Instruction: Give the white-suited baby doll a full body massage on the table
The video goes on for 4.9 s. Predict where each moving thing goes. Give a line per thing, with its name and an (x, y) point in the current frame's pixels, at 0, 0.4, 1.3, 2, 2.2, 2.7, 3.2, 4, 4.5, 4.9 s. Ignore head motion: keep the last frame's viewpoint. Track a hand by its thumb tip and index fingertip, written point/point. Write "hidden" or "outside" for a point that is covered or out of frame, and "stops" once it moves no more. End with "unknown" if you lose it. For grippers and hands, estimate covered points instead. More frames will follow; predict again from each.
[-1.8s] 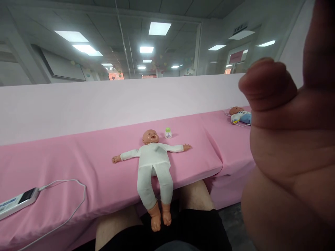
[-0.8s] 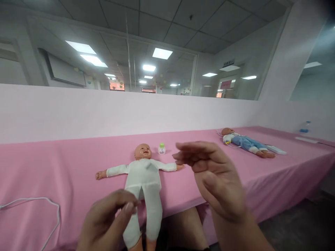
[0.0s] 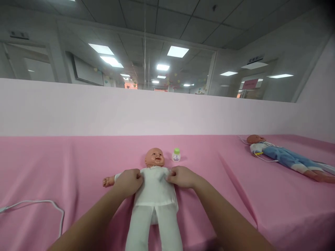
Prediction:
left hand: (139, 178)/(137, 183) (136, 171)/(135, 177) (135, 173)/(134, 180) (131, 170)/(131, 176) (128, 169)/(129, 173) (134, 165)/(134, 161) (150, 152)/(151, 153) (148, 159)/(150, 155) (153, 155)/(150, 152) (148, 157)/(150, 154)
right hand: (168, 179)/(174, 182) (171, 165)/(177, 171) (169, 168)/(174, 173) (172, 169)/(179, 174) (174, 169)/(180, 174) (170, 164)/(171, 167) (160, 153)/(159, 149) (161, 157)/(160, 151) (157, 156)/(160, 151) (161, 155)/(160, 151)

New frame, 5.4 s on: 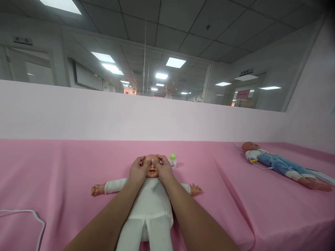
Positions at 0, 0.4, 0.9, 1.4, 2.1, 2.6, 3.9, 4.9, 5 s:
left hand: (149, 160)/(146, 157) (144, 161)/(145, 158) (149, 159)/(144, 157) (144, 160)/(145, 158) (145, 161)/(146, 159) (150, 161)/(146, 158) (153, 167)/(149, 157) (149, 163)/(146, 157) unknown

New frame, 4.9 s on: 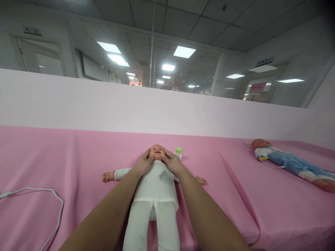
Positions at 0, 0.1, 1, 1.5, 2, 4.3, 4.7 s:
baby doll in white suit: (155, 189) (155, 190) (155, 190) (150, 189) (149, 179) (150, 191) (151, 185)
right hand: (161, 155)/(162, 148) (162, 154)/(162, 148) (158, 159)/(162, 148) (157, 158)/(160, 149) (156, 166)/(161, 152) (154, 157)/(159, 148) (161, 149)/(161, 148)

